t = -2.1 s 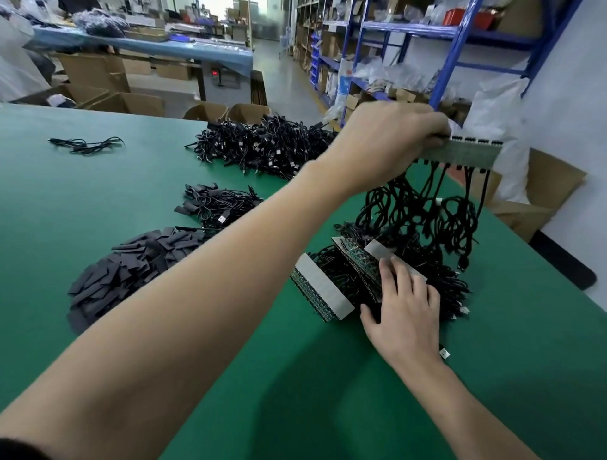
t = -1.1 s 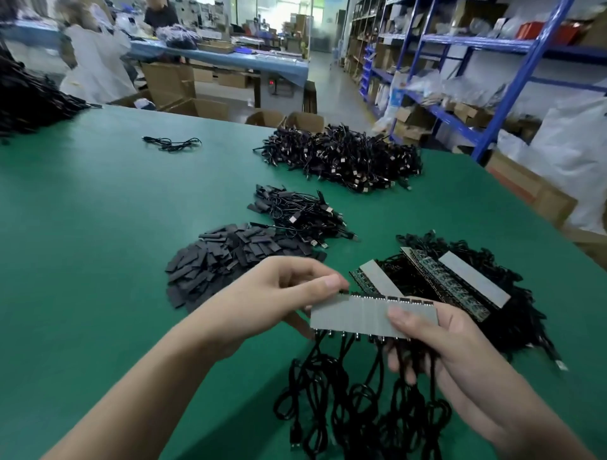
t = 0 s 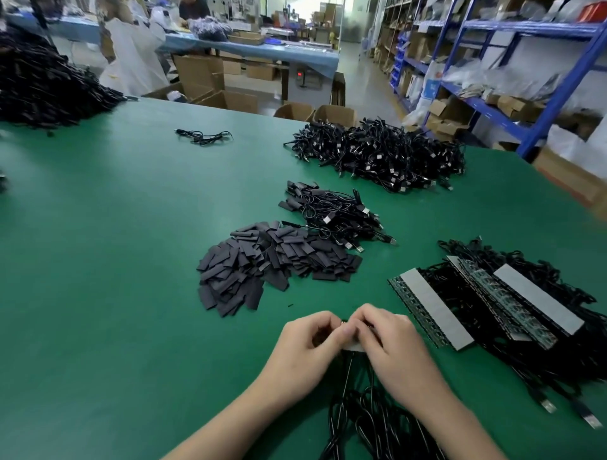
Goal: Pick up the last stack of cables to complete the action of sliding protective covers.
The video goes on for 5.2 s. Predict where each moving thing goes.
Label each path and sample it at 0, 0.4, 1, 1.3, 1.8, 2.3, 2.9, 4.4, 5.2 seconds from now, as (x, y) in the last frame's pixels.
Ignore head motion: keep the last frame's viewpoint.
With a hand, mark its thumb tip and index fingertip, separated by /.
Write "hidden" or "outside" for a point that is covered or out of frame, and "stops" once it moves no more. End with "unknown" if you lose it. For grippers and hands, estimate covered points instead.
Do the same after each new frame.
grey circuit board strip with attached black cables: (356, 345) (363, 346) (383, 345) (410, 332) stops
black USB cable with small circuit board: hidden (348, 347) (343, 318) (369, 315) (417, 266) (444, 235) (402, 282) (354, 346) (359, 346)
flat black protective sleeve: hidden hidden hidden hidden hidden (292, 281) (334, 303) (338, 339) (338, 338)
left hand: (353, 324)/(342, 348) (349, 327)/(344, 350) (340, 313)/(345, 316) (296, 285)/(310, 272) (285, 281)/(285, 272) (311, 284)/(315, 278) (328, 304)/(338, 302) (338, 340)/(344, 327) (341, 342)/(346, 328)
right hand: (353, 321)/(355, 339) (360, 325)/(357, 342) (347, 335)/(334, 332) (357, 326)/(341, 330) (416, 278)/(384, 279) (445, 243)/(420, 239) (409, 290)/(406, 321) (358, 345)/(380, 376) (363, 350)/(365, 334)

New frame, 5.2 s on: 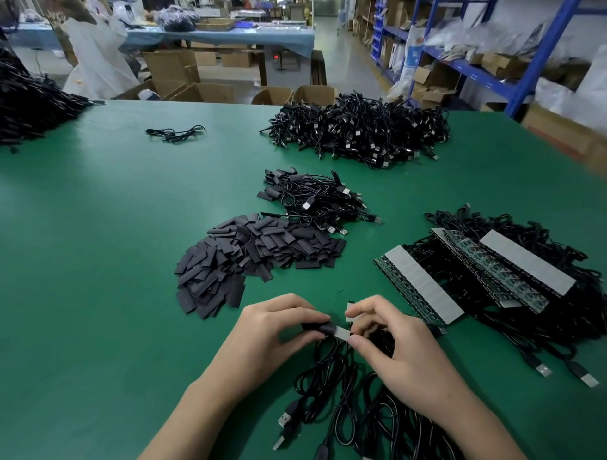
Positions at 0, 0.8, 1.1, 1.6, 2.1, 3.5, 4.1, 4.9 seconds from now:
grey circuit board strip with attached black cables: (365, 318) (365, 318) (365, 318) (365, 318) (365, 318) (344, 320) (349, 325) (359, 326)
black USB cable with small circuit board: (342, 334) (344, 328) (347, 324) (347, 324) (336, 316) hidden hidden hidden
flat black protective sleeve: (321, 328) (331, 318) (336, 312) (337, 314) (324, 304) hidden hidden hidden
left hand: (324, 332)/(329, 316) (325, 325)/(322, 295) (322, 320)/(321, 293) (324, 313)/(326, 299) (309, 298)/(313, 289) (331, 316)/(334, 322) (330, 319)/(331, 334) (328, 312)/(329, 326)
right hand: (348, 337)/(347, 321) (346, 335)/(350, 320) (352, 328)/(353, 314) (350, 331)/(349, 315) (348, 327)/(355, 338) (330, 318)/(349, 302) (336, 320)/(338, 325) (336, 319)/(338, 322)

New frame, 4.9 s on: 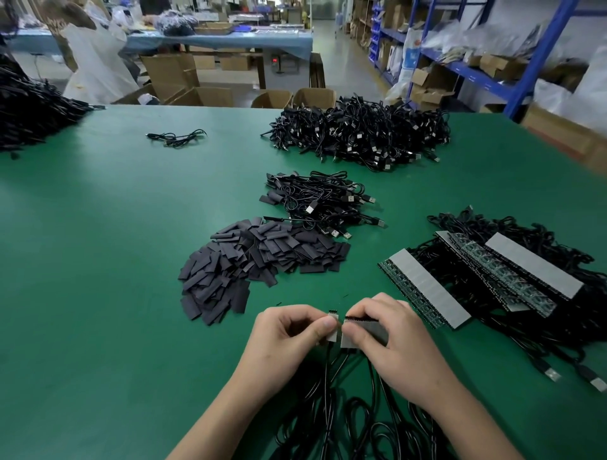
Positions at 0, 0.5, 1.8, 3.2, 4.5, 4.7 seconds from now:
grey circuit board strip with attached black cables: (368, 332) (343, 328) stops
black USB cable with small circuit board: (331, 329) (367, 293) (360, 322) (373, 324) (375, 323) (369, 322)
left hand: (335, 317)/(337, 332) (280, 289)/(273, 277) (346, 340)/(337, 318) (344, 340)/(344, 324) (345, 343)/(344, 327) (349, 348)/(347, 330)
right hand: (343, 325)/(344, 327) (360, 318)/(351, 329) (340, 323)/(337, 337) (347, 332)/(348, 348) (345, 336)/(352, 348) (354, 345)/(359, 349)

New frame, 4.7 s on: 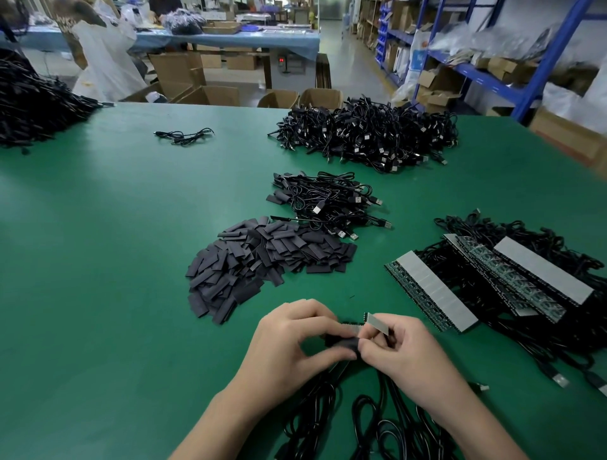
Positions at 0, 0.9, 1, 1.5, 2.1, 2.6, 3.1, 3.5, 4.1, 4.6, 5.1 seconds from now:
black USB cable with small circuit board: (377, 323) (371, 328) (373, 327) (377, 325) (373, 331) (375, 327) (371, 332) (371, 331) (373, 328) (356, 330) (354, 332)
flat black protective sleeve: (343, 343) (341, 342) (341, 342) (346, 343) (342, 346) (345, 342) (342, 345) (342, 344) (337, 337) (331, 327) (331, 332)
left hand: (357, 349)/(354, 332) (354, 346)/(347, 335) (356, 347)/(349, 335) (350, 344)/(346, 333) (354, 349)/(355, 335) (355, 346)/(356, 330) (353, 349)/(352, 336) (352, 348)/(350, 337) (351, 342)/(351, 328) (340, 332)/(338, 318) (343, 338)/(341, 323)
right hand: (361, 347)/(366, 350) (355, 342)/(355, 347) (357, 343)/(356, 347) (364, 341)/(377, 348) (358, 343)/(375, 353) (365, 343)/(377, 350) (356, 345)/(359, 352) (358, 344)/(365, 352) (358, 337)/(357, 347) (365, 328)/(370, 355) (361, 330)/(367, 358)

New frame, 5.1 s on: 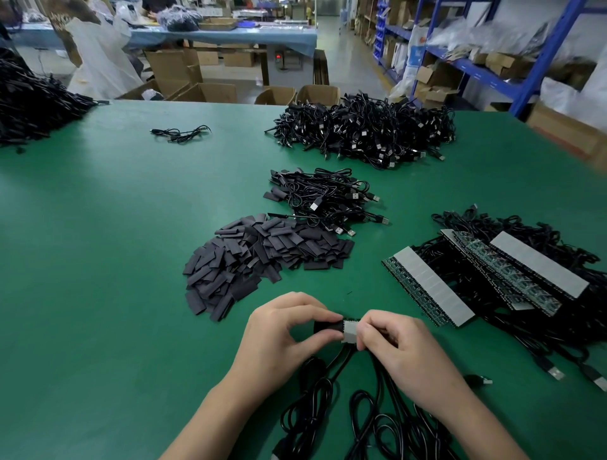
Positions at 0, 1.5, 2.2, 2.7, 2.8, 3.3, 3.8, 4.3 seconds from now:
black USB cable with small circuit board: (351, 327) (353, 334) (355, 335) (355, 340) (354, 340) (355, 326) (354, 326) (352, 321)
flat black protective sleeve: (328, 327) (333, 333) (335, 333) (333, 338) (333, 338) (328, 326) (331, 325) (330, 322)
left hand: (340, 333)/(338, 318) (342, 340)/(344, 322) (344, 337)/(346, 323) (344, 343)/(345, 329) (344, 345)/(345, 330) (338, 329)/(342, 322) (342, 328)/(343, 319) (339, 328)/(338, 310)
right hand: (357, 326)/(364, 353) (358, 333)/(356, 324) (354, 337)/(361, 325) (355, 343)/(362, 330) (355, 343)/(362, 330) (359, 333)/(361, 334) (362, 325)/(360, 331) (358, 323)/(350, 327)

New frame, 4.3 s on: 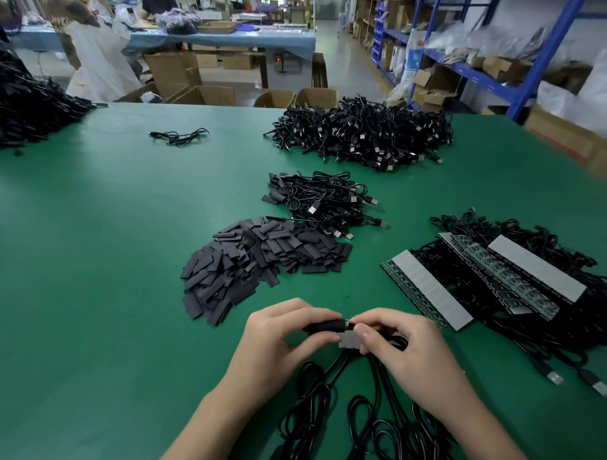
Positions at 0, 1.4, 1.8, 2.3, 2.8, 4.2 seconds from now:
flat black protective sleeve: (328, 326) (331, 339) (329, 331) (330, 335) (333, 335) (336, 332)
left hand: (337, 332)/(336, 315) (342, 342)/(342, 325) (342, 337)/(338, 320) (341, 333)/(336, 320) (342, 335)/(338, 319) (351, 336)/(342, 324)
right hand: (356, 327)/(348, 332) (347, 335)/(346, 346) (355, 327)/(358, 343) (354, 325)/(353, 340) (353, 326)/(348, 344) (356, 328)/(350, 330)

